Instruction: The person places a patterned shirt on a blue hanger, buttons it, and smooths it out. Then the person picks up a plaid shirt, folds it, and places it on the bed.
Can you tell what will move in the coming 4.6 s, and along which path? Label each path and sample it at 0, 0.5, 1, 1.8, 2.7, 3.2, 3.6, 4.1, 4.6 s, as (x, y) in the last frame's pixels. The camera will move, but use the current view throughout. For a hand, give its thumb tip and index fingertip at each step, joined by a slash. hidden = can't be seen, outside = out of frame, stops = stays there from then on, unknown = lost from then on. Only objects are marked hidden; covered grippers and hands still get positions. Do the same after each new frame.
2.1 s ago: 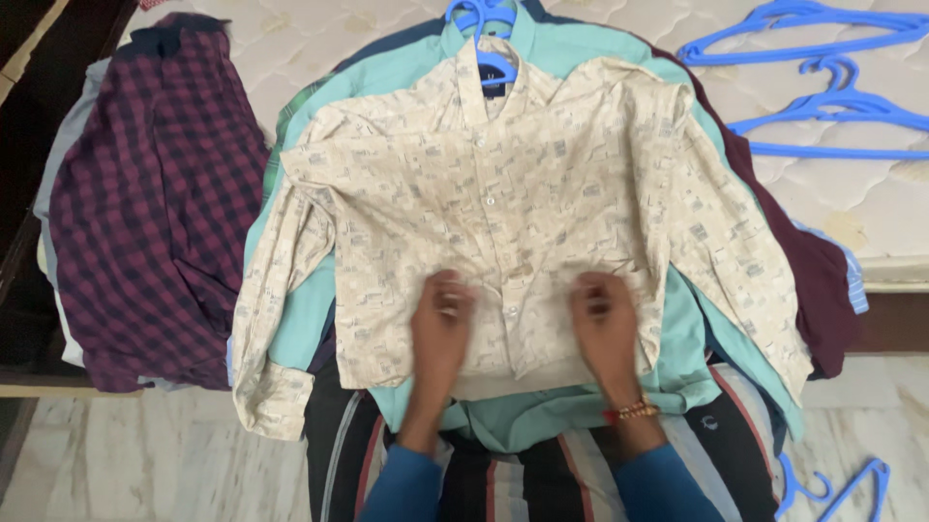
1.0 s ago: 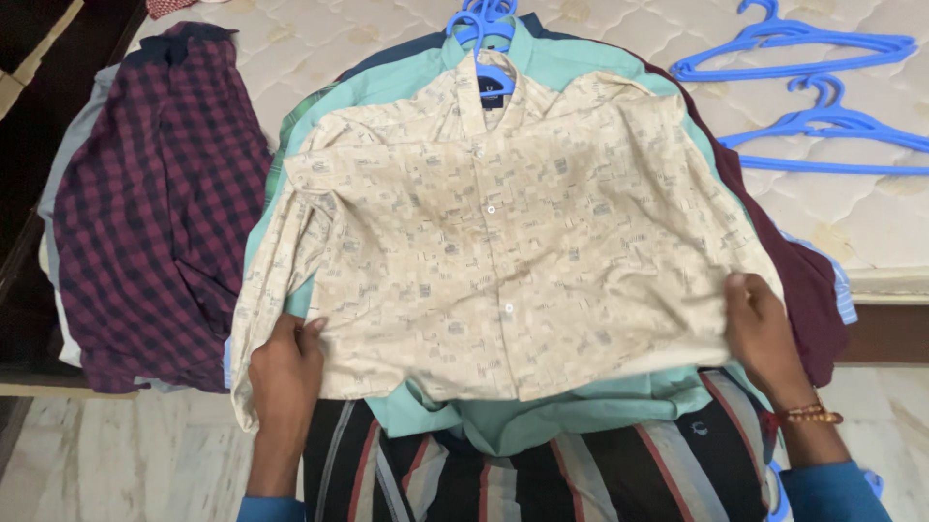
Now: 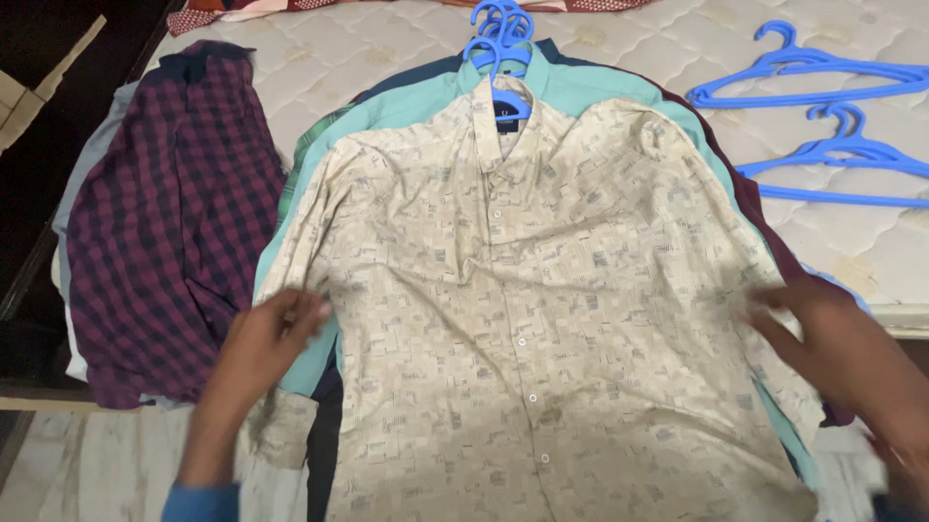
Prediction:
cream patterned shirt: (515, 319) (506, 295) (504, 279) (513, 278) (517, 299) (516, 290) (520, 294) (521, 308) (508, 278)
blue plastic hanger: (505, 99) (505, 99) (505, 99) (525, 70) (533, 77) (523, 46) (495, 62) (511, 107) (489, 32)
left hand: (324, 312)/(316, 310) (372, 194)/(371, 175) (425, 182)/(411, 124) (396, 160)/(391, 146) (399, 168)/(380, 106) (392, 127)/(383, 137) (361, 119)/(353, 131) (385, 197)/(385, 159) (375, 171)/(360, 137)
right hand: (756, 322)/(760, 304) (614, 157)/(617, 143) (569, 170)/(571, 123) (628, 150)/(639, 102) (536, 43)/(547, 33) (525, 15)/(546, 13) (605, 153)/(608, 145) (664, 178)/(676, 130) (659, 105)/(677, 63)

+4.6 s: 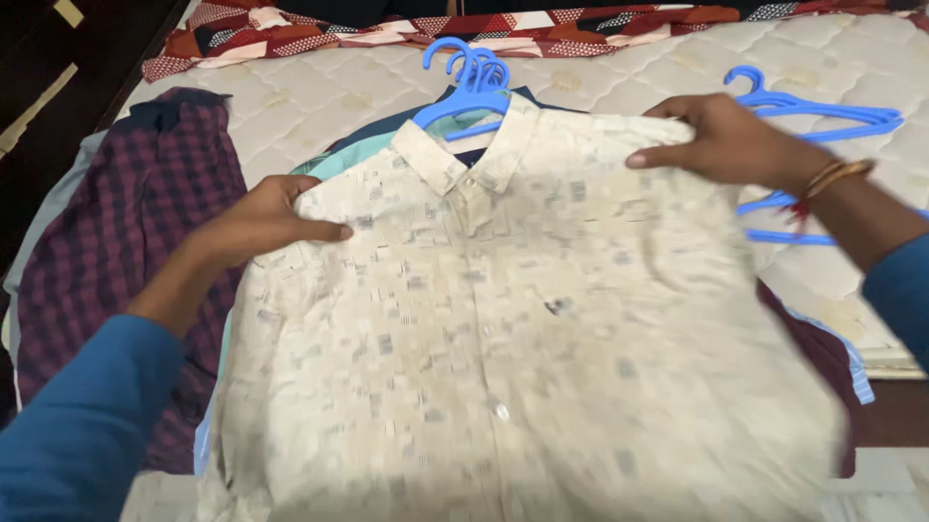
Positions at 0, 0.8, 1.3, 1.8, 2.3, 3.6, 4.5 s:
cream patterned shirt: (491, 348) (478, 270) (473, 277) (470, 281) (470, 273) (493, 328) (493, 328)
blue plastic hanger: (464, 99) (460, 51) (459, 71) (468, 94) stops
left hand: (347, 239)/(334, 201) (354, 138)/(323, 110) (360, 132)/(343, 117) (429, 178)/(401, 116) (427, 164)/(407, 121) (381, 276)/(367, 211) (378, 361)/(349, 299)
right hand: (639, 169)/(654, 126) (625, 71)/(634, 81) (579, 118)/(604, 120) (516, 156)/(522, 102) (516, 149)/(521, 104) (590, 267)/(571, 217) (657, 355)/(665, 273)

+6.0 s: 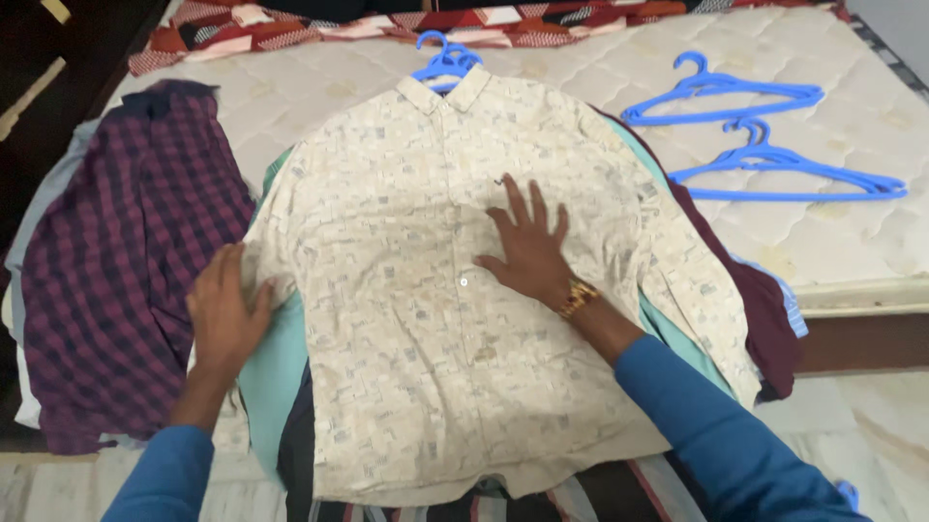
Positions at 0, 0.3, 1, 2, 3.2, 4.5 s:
purple plaid shirt: (133, 261) (133, 261) (133, 261) (170, 244) (163, 288) (9, 351)
left hand: (270, 285)/(238, 244) (226, 299)/(194, 264) (192, 308)/(145, 280) (31, 281)/(45, 282) (119, 256)/(87, 265) outside
right hand: (480, 266)/(493, 214) (391, 260)/(402, 206) (249, 279)/(251, 227) (231, 264)/(250, 247) (151, 344)/(140, 308) (191, 308)/(193, 301)

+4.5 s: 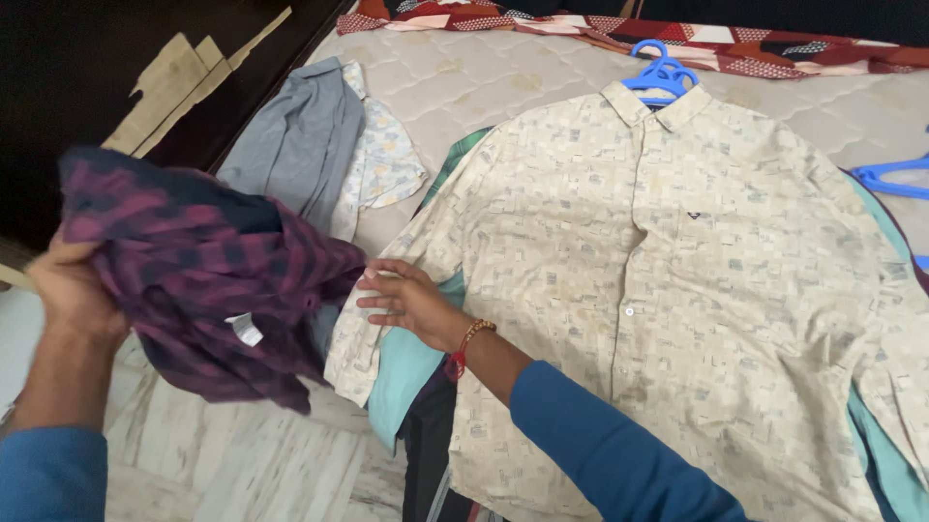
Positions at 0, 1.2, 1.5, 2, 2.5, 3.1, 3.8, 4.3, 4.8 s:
purple plaid shirt: (218, 276) (633, 309) (755, 339) (676, 391) (733, 379) (752, 398) (769, 389) (735, 374) (735, 502)
left hand: (106, 232)/(110, 189) (515, 137)/(570, 137) (591, 126)/(636, 123) (607, 323)/(584, 314) (666, 253)/(682, 212) (776, 268)/(733, 252) (702, 300)/(695, 260) (599, 260)/(607, 263) (539, 359)/(537, 363)
right hand: (372, 276)/(368, 267) (564, 286)/(537, 282) (786, 288)/(746, 279) (736, 308)/(740, 298) outside (905, 304)/outside outside outside/(914, 282) outside/(895, 389)

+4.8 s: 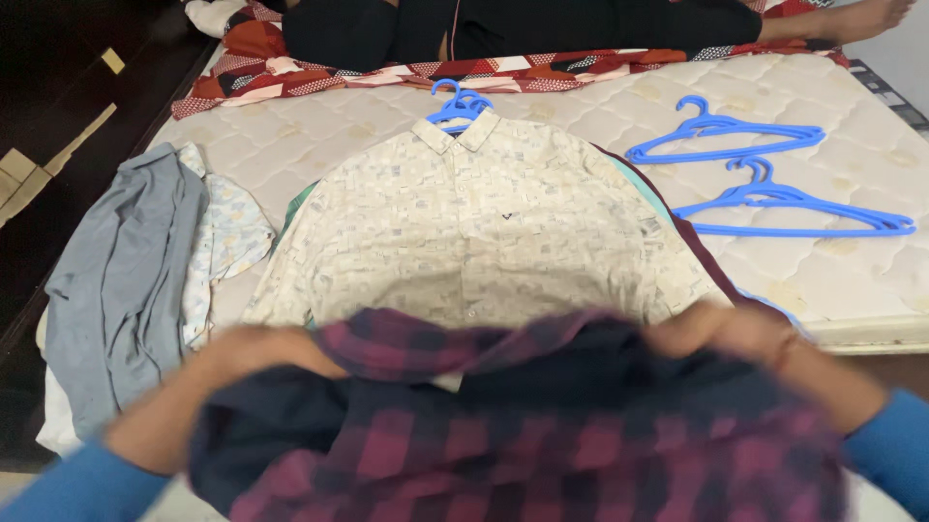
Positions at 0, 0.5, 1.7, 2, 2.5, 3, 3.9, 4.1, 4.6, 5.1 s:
purple plaid shirt: (523, 435) (484, 314) (514, 311) (512, 317) (496, 321) (519, 330) (526, 316) (516, 319) (529, 313) (515, 309)
left hand: (322, 359)/(339, 365) (304, 162)/(295, 158) (384, 209)/(342, 178) (380, 278)/(354, 286) (344, 248)/(319, 245) (500, 282)/(491, 276) (405, 290)/(394, 305) (439, 278)/(419, 292) (415, 299)/(429, 304) (350, 251)/(390, 267)
right hand: (655, 312)/(642, 313) (628, 124)/(635, 112) (533, 207)/(561, 154) (480, 255)/(481, 207) (442, 313)/(443, 286) (540, 252)/(529, 261) (423, 350)/(442, 343) (406, 343)/(426, 321) (441, 291)/(476, 292) (442, 259)/(431, 274)

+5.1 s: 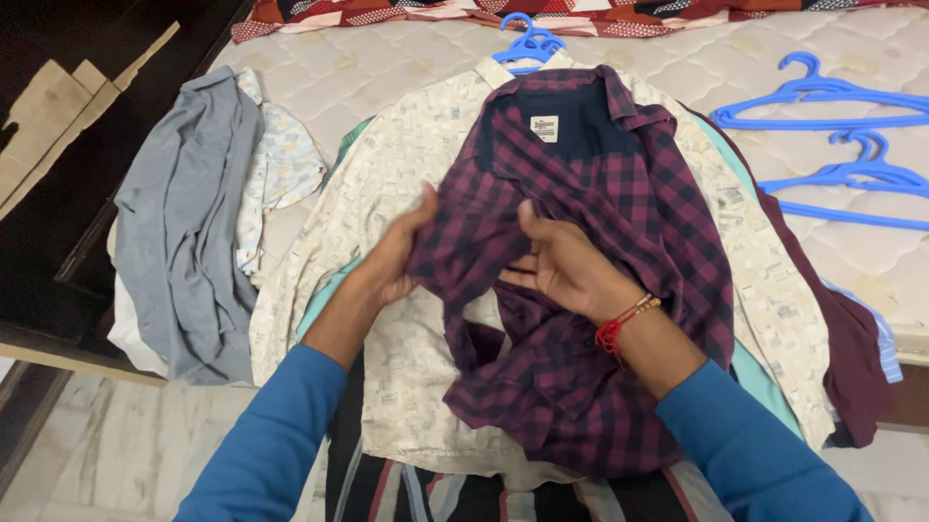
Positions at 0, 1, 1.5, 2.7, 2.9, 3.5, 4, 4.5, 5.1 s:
purple plaid shirt: (595, 276) (585, 272) (585, 269) (568, 266) (567, 266) (564, 275) (559, 272) (557, 256) (564, 282)
left hand: (427, 195)/(465, 216) (414, 193)/(404, 202) (437, 279)/(425, 213) (335, 440)/(342, 411) (340, 403)/(334, 387) (453, 180)/(438, 171) (459, 147)/(451, 144) (481, 113)/(451, 62) (530, 106)/(541, 119)
right hand: (523, 214)/(507, 229) (493, 238)/(469, 254) (487, 243)/(476, 246) (427, 366)/(421, 383) (454, 381)/(451, 402) (646, 155)/(642, 156) (649, 145)/(674, 97) (651, 101)/(667, 113) (602, 227)/(621, 216)

